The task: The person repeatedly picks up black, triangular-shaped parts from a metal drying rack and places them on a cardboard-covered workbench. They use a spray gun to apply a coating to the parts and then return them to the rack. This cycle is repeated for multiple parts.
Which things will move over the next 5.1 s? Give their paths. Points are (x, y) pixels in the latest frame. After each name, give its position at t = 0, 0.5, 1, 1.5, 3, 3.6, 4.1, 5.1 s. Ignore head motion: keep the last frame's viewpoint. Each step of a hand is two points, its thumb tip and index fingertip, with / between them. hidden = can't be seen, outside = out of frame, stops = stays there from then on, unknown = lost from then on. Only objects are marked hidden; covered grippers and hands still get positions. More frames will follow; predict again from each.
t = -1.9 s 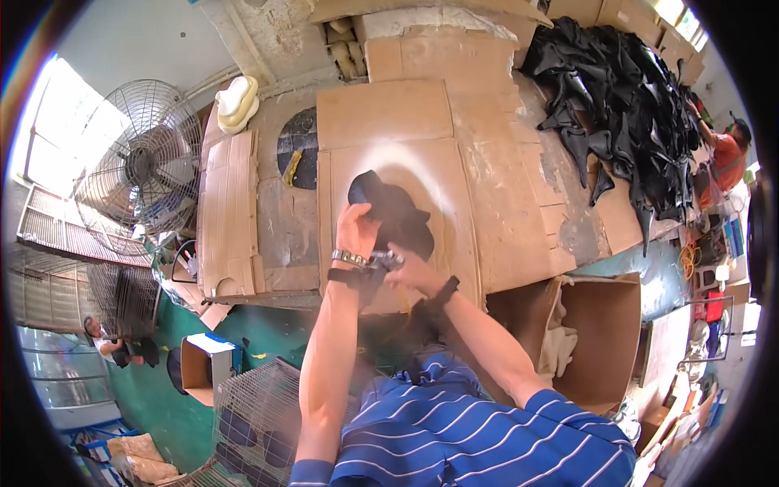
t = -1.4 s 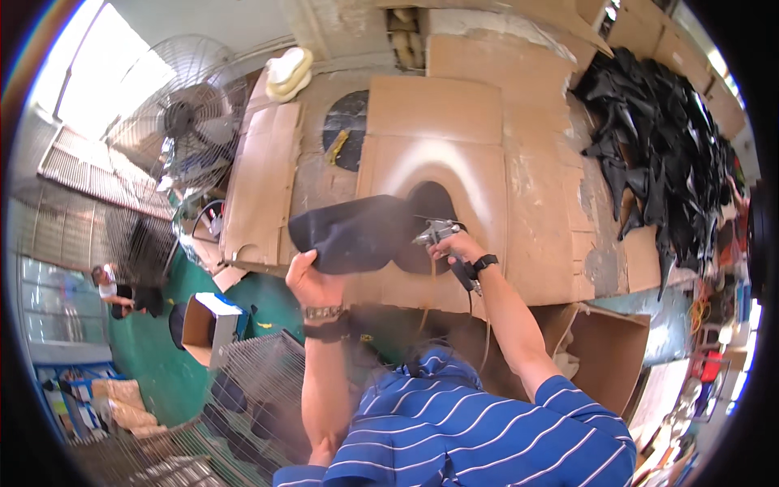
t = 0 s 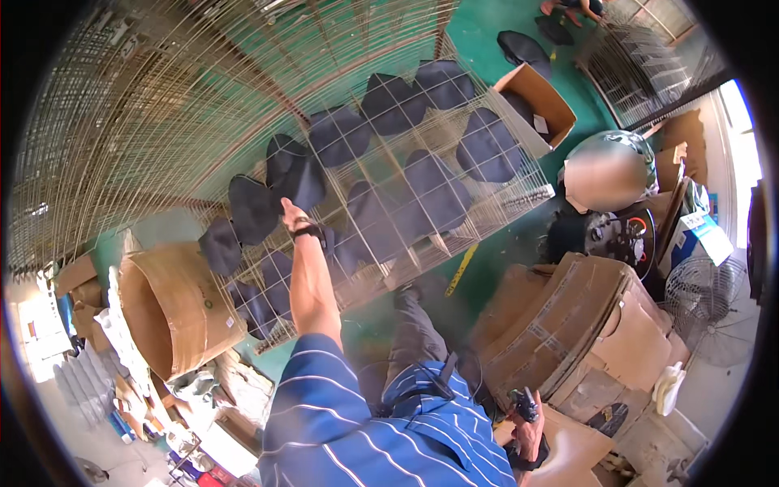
metal spray gun: (523, 405) (540, 445) outside outside outside outside outside outside
left hand: (287, 195)/(287, 207) (540, 447)/(562, 440) outside outside (511, 411)/(514, 406) (470, 308)/(465, 306) (492, 354)/(489, 348) (529, 423)/(536, 421)
right hand: (517, 415)/(537, 390) (524, 440)/(560, 428) (486, 484)/(511, 485) outside outside outside outside outside

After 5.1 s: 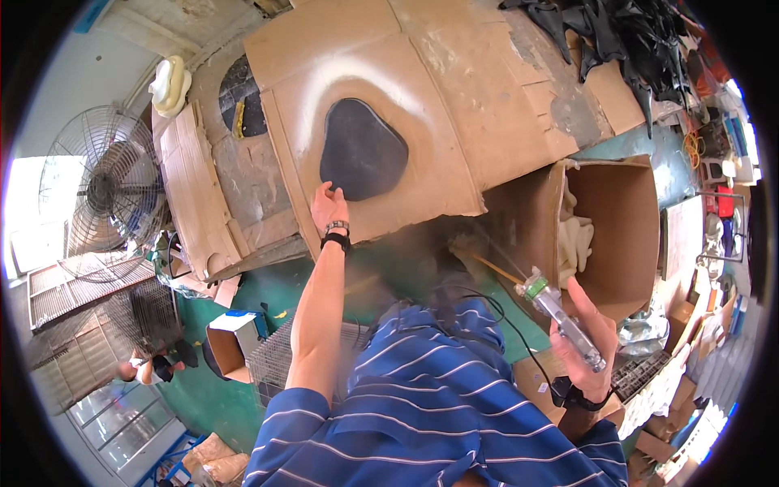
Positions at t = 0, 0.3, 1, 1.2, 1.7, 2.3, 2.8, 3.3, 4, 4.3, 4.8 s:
metal spray gun: (562, 321) (569, 297) (376, 192) (375, 192) (378, 185) (397, 265) (335, 311) (328, 335) (472, 323) (496, 323) (496, 297)
black triangular saddle cover: (360, 152) (360, 152) (355, 142) (342, 109) (220, 96) (270, 405) (320, 463) (338, 461) hidden hidden hidden
left hand: (339, 191)/(331, 186) (340, 193)/(334, 186) (330, 144)/(333, 139) (305, 105)/(309, 96) (187, 133)/(189, 116) (282, 417)/(272, 408) (335, 466)/(332, 466) (315, 384)/(315, 380) (358, 238)/(359, 220) (365, 222)/(369, 210) (360, 215)/(365, 205)
right hand: (554, 344)/(569, 283) (569, 313)/(575, 254) (391, 199)/(381, 167) (393, 200)/(385, 164) (396, 197)/(388, 158) (406, 277)/(378, 242) (343, 323)/(317, 295) (338, 345)/(309, 318) (469, 339)/(472, 300) (490, 340)/(498, 295) (495, 314)/(497, 270)

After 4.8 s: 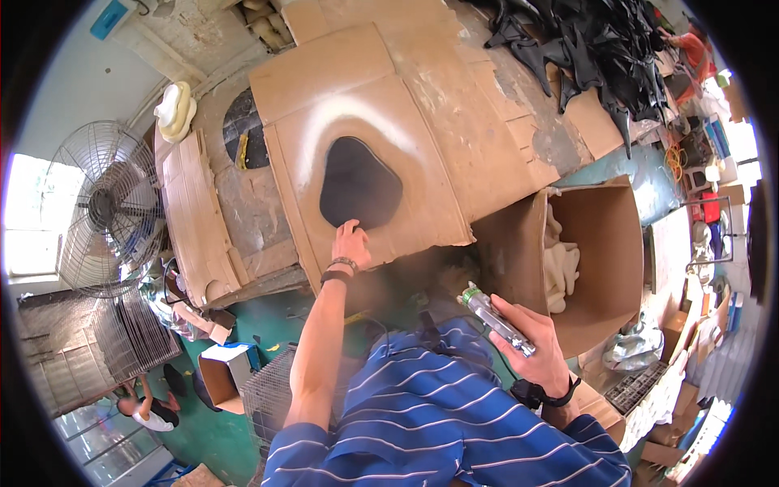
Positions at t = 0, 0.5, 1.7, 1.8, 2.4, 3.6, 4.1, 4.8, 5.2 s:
metal spray gun: (497, 320) (526, 308) (495, 340) (501, 344) (531, 345) (375, 233) (378, 235) stops
black triangular saddle cover: (358, 185) (358, 185) (358, 185) (358, 185) (358, 185) (366, 183) (356, 177) (360, 181) (326, 158)
left hand: (360, 251)/(364, 242) (357, 252)/(362, 243) (331, 331)/(336, 325) (331, 327)/(337, 321) (332, 231)/(328, 230) (337, 155)/(334, 151) (396, 185)/(377, 177) (340, 201)/(338, 198) (297, 191)/(296, 176)
right hand: (496, 336)/(497, 296) (534, 329)/(524, 280) (491, 358)/(496, 316) (497, 361)/(501, 321) (525, 359)/(531, 319) (391, 240)/(387, 208) (381, 245)/(374, 216) (394, 248)/(385, 216) (390, 248)/(381, 217)

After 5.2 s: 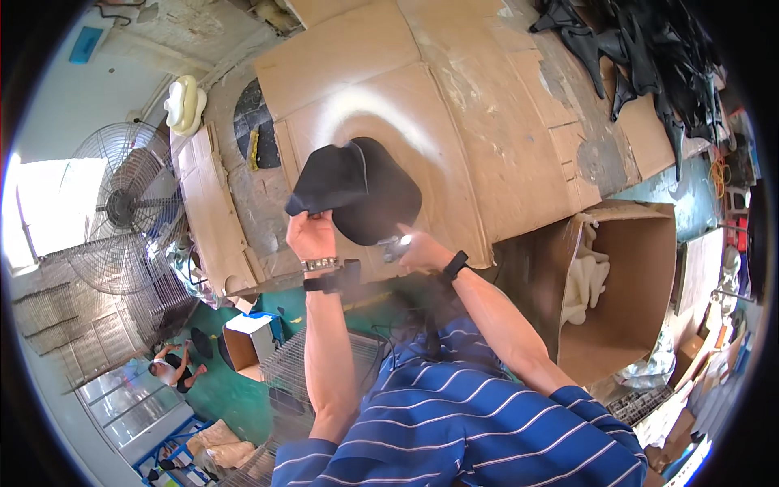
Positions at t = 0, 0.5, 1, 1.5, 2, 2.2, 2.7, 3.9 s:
metal spray gun: (396, 247) (399, 244) (393, 253) (390, 297) (370, 324) (373, 326) (379, 322) (494, 278)
black triangular saddle cover: (329, 179) (229, 242) (235, 393) (286, 451) (315, 447) (323, 432) hidden hidden
black triangular saddle cover: (382, 195) (382, 195) (382, 195) (382, 195) (382, 195) (382, 195) (382, 195) (366, 183)
left hand: (299, 217)/(298, 199) (211, 285)/(199, 263) (262, 389)/(255, 382) (302, 446)/(298, 444) (333, 439)/(339, 439) (341, 426)/(352, 430) (339, 434)/(342, 435) (351, 206)/(338, 212)
right hand: (403, 262)/(397, 226) (404, 262)/(395, 236) (402, 269)/(392, 258) (401, 301)/(392, 294) (379, 330)/(379, 327) (382, 333)/(380, 326) (385, 337)/(371, 305) (505, 295)/(502, 259)

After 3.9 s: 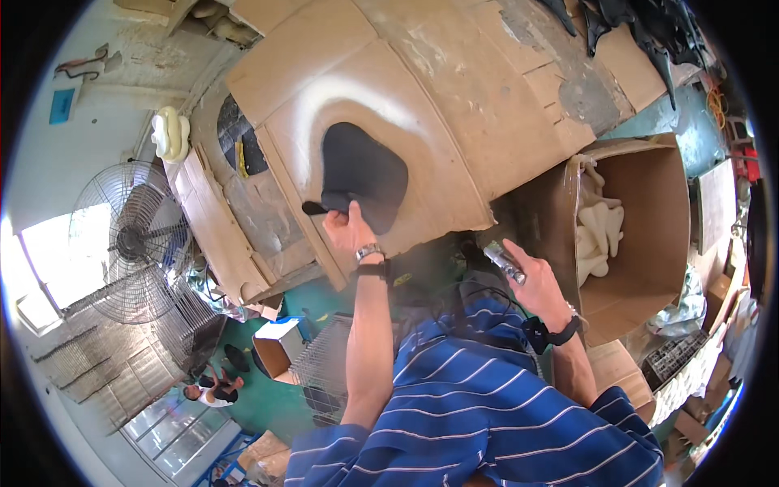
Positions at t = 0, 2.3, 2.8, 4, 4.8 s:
metal spray gun: (503, 262) (447, 381) (460, 390) (476, 396) (513, 407)
left hand: (350, 202)/(338, 209) (388, 207)/(371, 187) (363, 233)/(343, 214) (369, 315)/(369, 310) (351, 255)/(347, 250)
right hand: (516, 279)/(509, 241) (452, 391)/(448, 362) (462, 400)/(456, 372) (470, 411)/(478, 381) (509, 417)/(520, 385)

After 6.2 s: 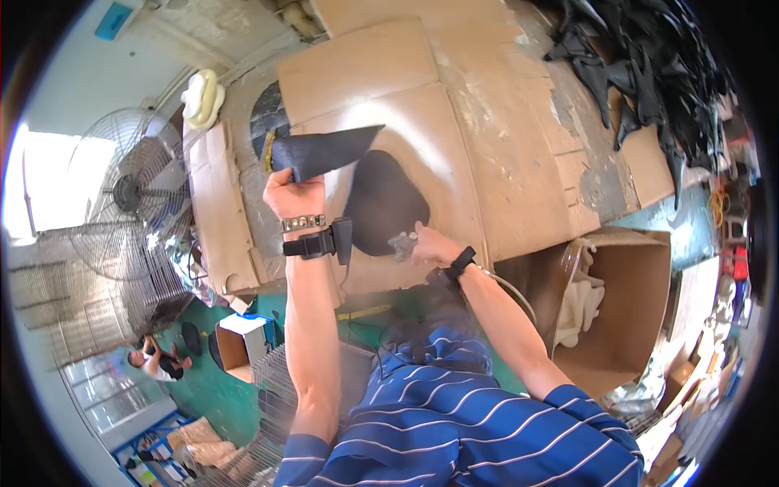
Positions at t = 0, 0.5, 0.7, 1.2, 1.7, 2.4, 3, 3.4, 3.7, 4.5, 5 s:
metal spray gun: (403, 245) (405, 277) (399, 297) (325, 341) (319, 347) (410, 375) (447, 387) (477, 410) (449, 410) (470, 414) (507, 395)
black triangular saddle cover: (323, 150) (240, 316) (235, 373) (248, 432) (275, 422) hidden hidden hidden hidden hidden hidden
left hand: (286, 170)/(288, 153) (234, 346)/(225, 335) (243, 398)/(235, 390) (249, 440)/(248, 441) (278, 416)/(290, 416) (356, 368)/(358, 366) (329, 327)/(330, 320) (338, 357)/(341, 357) (330, 347)/(335, 345) (330, 346)/(334, 344) (341, 260)/(337, 255)
right hand: (414, 262)/(419, 236) (413, 295)/(401, 251) (406, 311)/(389, 270) (330, 356)/(318, 325) (324, 361)/(314, 331) (404, 385)/(412, 354) (443, 400)/(455, 369) (472, 419)/(486, 392) (445, 421)/(455, 391) (469, 420)/(484, 391) (497, 409)/(516, 372)

